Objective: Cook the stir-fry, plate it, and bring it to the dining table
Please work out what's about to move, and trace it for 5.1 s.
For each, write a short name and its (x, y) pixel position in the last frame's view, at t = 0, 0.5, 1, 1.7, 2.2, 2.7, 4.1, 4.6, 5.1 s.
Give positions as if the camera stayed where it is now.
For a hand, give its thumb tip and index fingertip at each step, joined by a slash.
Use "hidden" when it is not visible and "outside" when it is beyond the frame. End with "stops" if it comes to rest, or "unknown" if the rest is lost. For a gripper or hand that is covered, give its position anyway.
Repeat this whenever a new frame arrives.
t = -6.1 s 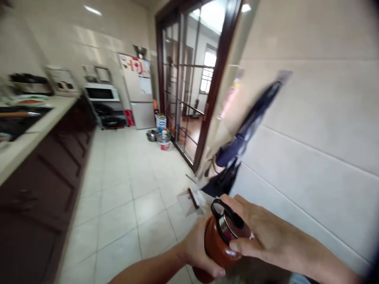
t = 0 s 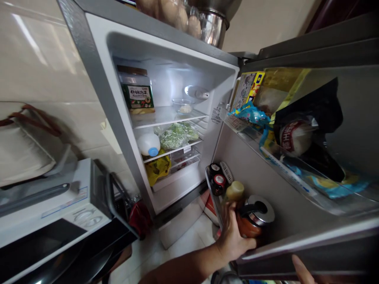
orange jar with steel lid: (252, 219) (244, 222) stops
pale yellow drink bottle: (233, 195) (233, 195) (228, 197) (205, 190) (194, 191) (192, 193) (193, 190) (192, 190) (192, 194)
left hand: (255, 245)/(237, 204) (225, 197)/(227, 180) (233, 196)/(242, 187) (215, 172)/(210, 166) (204, 171)/(200, 166) (204, 173)/(202, 165) (188, 179)/(200, 174) (196, 190)/(198, 177) (180, 183)/(202, 192)

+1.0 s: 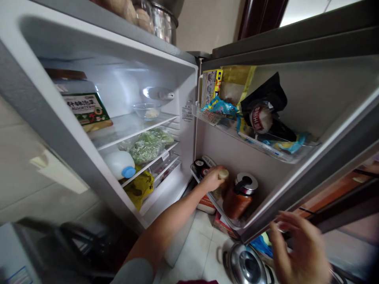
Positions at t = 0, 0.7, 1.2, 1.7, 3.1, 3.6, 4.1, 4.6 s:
pale yellow drink bottle: (221, 184) (202, 186) (193, 192) stops
left hand: (224, 181)/(228, 170) (207, 166)/(199, 163) (197, 169)/(190, 166) (200, 170)/(193, 164) (186, 183)/(193, 174) (196, 190)/(191, 177) (179, 191)/(200, 189) (180, 181)/(195, 188)
right hand: (265, 221)/(278, 211) (206, 206)/(203, 198) (199, 209)/(196, 201) (202, 210)/(195, 208) (199, 210)/(195, 205) (200, 206)/(195, 203) (201, 204)/(187, 218) unknown

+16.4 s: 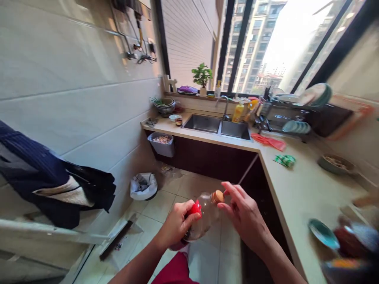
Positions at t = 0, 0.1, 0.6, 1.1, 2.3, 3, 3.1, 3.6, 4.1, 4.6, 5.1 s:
large clear bottle with red handle: (198, 219) (182, 196) (170, 148) (173, 129) (163, 116) (166, 119) (165, 120) (165, 119) stops
orange bottle cap: (219, 196) (208, 185) (187, 144) (184, 130) (174, 117) (180, 109) (183, 110) (188, 120) (189, 122) stops
left hand: (201, 212)/(192, 220) (189, 193)/(182, 200) (177, 142)/(174, 149) (179, 122)/(177, 128) (168, 112)/(167, 115) (170, 112)/(168, 115) (170, 113)/(169, 115) (173, 113)/(171, 115) stops
right hand: (221, 203)/(221, 187) (199, 178)/(199, 176) (182, 130)/(182, 135) (180, 116)/(183, 120) (170, 104)/(172, 107) (178, 100)/(177, 99) (181, 101)/(180, 102) (187, 112)/(187, 113) (188, 114)/(188, 115) stops

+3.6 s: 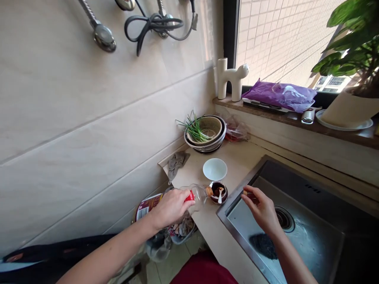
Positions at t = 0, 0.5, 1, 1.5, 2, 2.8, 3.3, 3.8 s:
large clear bottle with red handle: (172, 205) (172, 200) (172, 197) (172, 194) (171, 191) (182, 200) (180, 219) (177, 222)
orange bottle cap: (245, 192) (246, 199) (245, 200) (245, 202) (244, 202) (240, 199) (212, 192) (214, 191)
left hand: (193, 201)/(187, 204) (200, 197)/(194, 197) (202, 196)/(195, 194) (203, 194)/(197, 193) (204, 193)/(199, 191) (199, 193)/(194, 198) (187, 208)/(183, 212) (181, 218)/(177, 222)
right hand: (243, 194)/(243, 190) (246, 199)/(245, 195) (246, 200)/(245, 196) (246, 201)/(245, 197) (246, 202)/(245, 198) (241, 200)/(238, 194) (207, 198)/(199, 197) (187, 206)/(190, 199)

